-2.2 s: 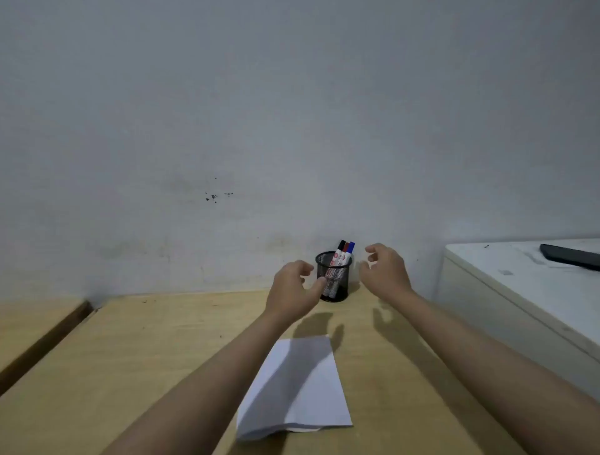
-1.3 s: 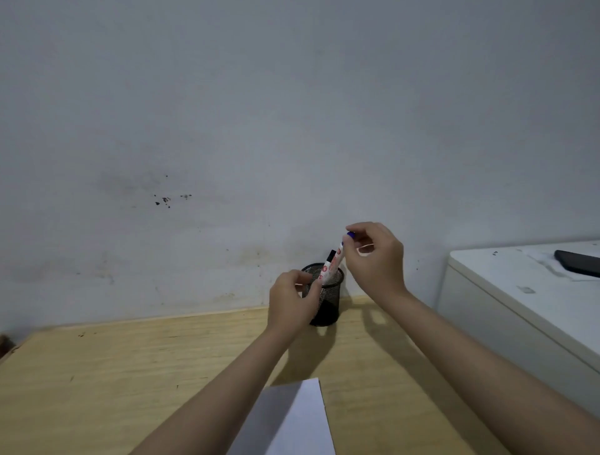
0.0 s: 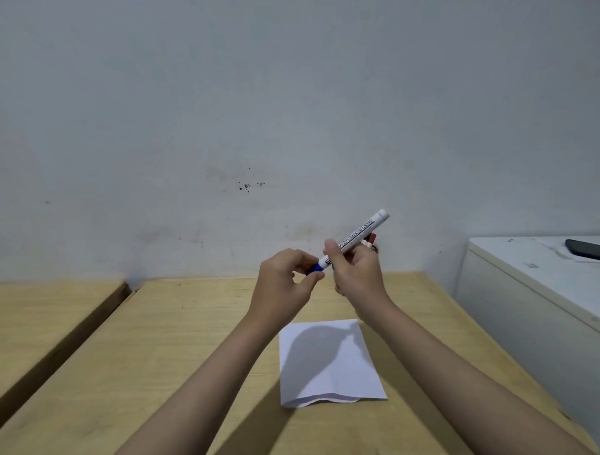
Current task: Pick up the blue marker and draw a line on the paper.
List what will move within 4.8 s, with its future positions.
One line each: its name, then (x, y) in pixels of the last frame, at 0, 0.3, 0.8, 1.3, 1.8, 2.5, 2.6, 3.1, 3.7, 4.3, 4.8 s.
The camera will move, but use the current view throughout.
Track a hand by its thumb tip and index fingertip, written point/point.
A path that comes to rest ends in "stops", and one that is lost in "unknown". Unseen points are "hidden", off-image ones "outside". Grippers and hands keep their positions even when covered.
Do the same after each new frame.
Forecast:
blue marker: (351, 241) (354, 239) (358, 253) (331, 277) (311, 308) (308, 308) (310, 307) (339, 284) (367, 282) (333, 277) (390, 215)
blue marker cap: (314, 269) (320, 264) (284, 301) (286, 310) (286, 310) (286, 310) (286, 310) (287, 309) (323, 288) (321, 269) (406, 192)
left hand: (320, 273)/(319, 265) (318, 266)/(320, 268) (285, 306)/(291, 301) (284, 313)/(279, 302) (290, 338)/(282, 324) (288, 337)/(281, 325) (288, 336)/(281, 324) (294, 311)/(299, 305) (319, 288)/(322, 283) (326, 265)/(317, 254) (356, 243)/(346, 238)
right hand: (328, 236)/(329, 258) (334, 236)/(330, 251) (340, 253)/(341, 269) (304, 276)/(314, 282) (290, 305)/(302, 313) (291, 316)/(302, 316) (292, 312)/(303, 314) (321, 270)/(330, 281) (336, 268)/(349, 281) (331, 274)/(342, 267) (402, 200)/(409, 185)

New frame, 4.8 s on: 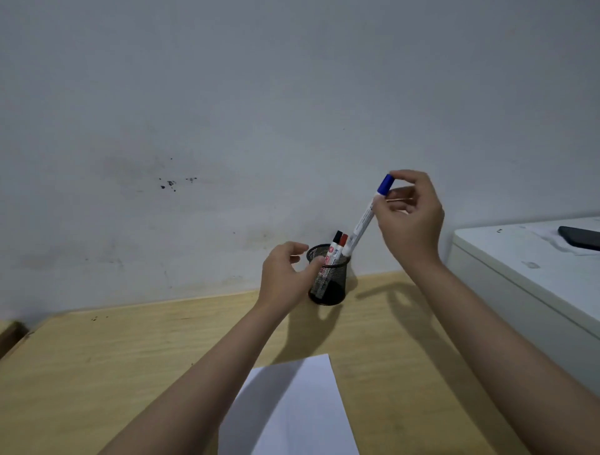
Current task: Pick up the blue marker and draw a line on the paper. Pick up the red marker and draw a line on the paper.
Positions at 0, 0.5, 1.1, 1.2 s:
blue marker: (365, 221) (341, 259) stops
red marker: (333, 262) (333, 262) (330, 252) (333, 246)
blue marker cap: (385, 185) (351, 238) (345, 235) (344, 234)
red marker cap: (343, 239) (343, 239) (337, 225) (343, 216)
right hand: (380, 196)/(389, 176) (342, 238)/(352, 235) (333, 225)/(337, 222) (337, 214)/(345, 211)

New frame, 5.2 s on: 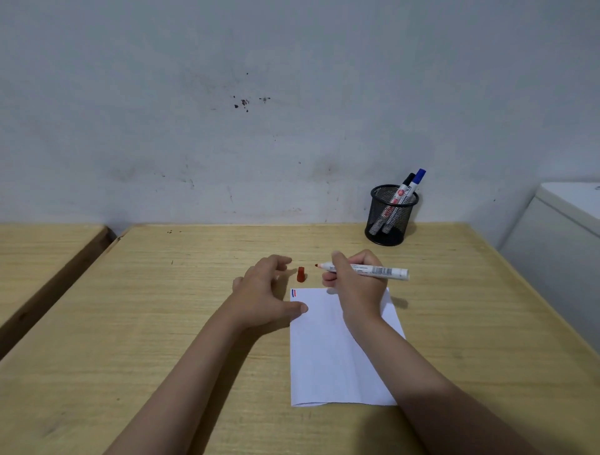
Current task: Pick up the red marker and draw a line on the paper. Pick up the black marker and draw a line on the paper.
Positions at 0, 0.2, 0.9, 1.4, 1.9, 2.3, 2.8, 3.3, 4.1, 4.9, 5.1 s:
red marker: (364, 270) (382, 256) (437, 265) (386, 232) (410, 219) (433, 170) hidden hidden (402, 201) stops
black marker: (393, 204) (393, 204) (393, 204) (393, 204) (393, 204) (393, 204) (393, 204) (390, 197) (366, 210) (383, 225) (379, 227)
red marker cap: (301, 274) (311, 273) (366, 265) (391, 221) (412, 183) (461, 140) hidden hidden (414, 178) stops
black marker cap: (409, 179) (409, 179) (409, 179) (409, 179) (409, 179) (409, 179) (409, 179) (398, 172) (399, 280) (330, 272) (330, 270)
left hand: (306, 304)/(295, 263) (307, 278)/(314, 263) (366, 273)/(369, 262) (353, 235)/(343, 230) (406, 183)/(395, 183) (408, 195)/(384, 190) (403, 198)/(381, 191) (397, 196)/(384, 185) (382, 225)/(364, 214) (343, 279)/(337, 265) (335, 276)/(335, 268)
right hand: (335, 251)/(347, 266) (351, 231)/(363, 248) (387, 243)/(407, 262) (365, 229)/(375, 257) (412, 199)/(423, 167) (452, 151)/(466, 132) (409, 173)/(414, 165) (396, 177)/(394, 166) (410, 220)/(411, 210) (362, 218)/(367, 247) (359, 221)/(368, 250)

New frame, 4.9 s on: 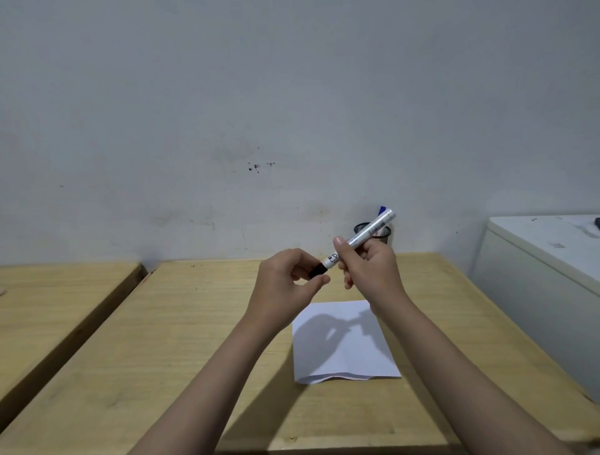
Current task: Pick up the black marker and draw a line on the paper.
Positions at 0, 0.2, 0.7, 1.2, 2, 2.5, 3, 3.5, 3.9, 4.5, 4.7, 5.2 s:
black marker: (353, 243) (352, 245) (387, 245) (361, 270) (329, 291) (327, 293) (331, 291) (351, 279) (372, 267) (387, 260) (390, 257) (358, 236)
black marker cap: (317, 271) (317, 272) (293, 277) (301, 292) (301, 292) (301, 292) (301, 292) (297, 289) (318, 261) (340, 261) (343, 256) (349, 224)
left hand: (326, 276)/(321, 267) (321, 276)/(321, 272) (293, 281)/(298, 272) (295, 292)/(296, 279) (302, 317)/(297, 306) (302, 316)/(297, 304) (302, 316)/(297, 304) (306, 290)/(310, 286) (313, 263)/(315, 258) (335, 264)/(336, 259) (339, 257)/(339, 252) (351, 222)/(351, 215)
right hand: (336, 236)/(340, 255) (335, 239)/(342, 258) (368, 240)/(370, 254) (334, 266)/(343, 270) (304, 285)/(317, 292) (307, 291)/(318, 295) (311, 289)/(322, 292) (331, 264)/(340, 275) (346, 250)/(356, 261) (354, 246)/(369, 259) (355, 241)/(370, 252) (352, 240)/(357, 224)

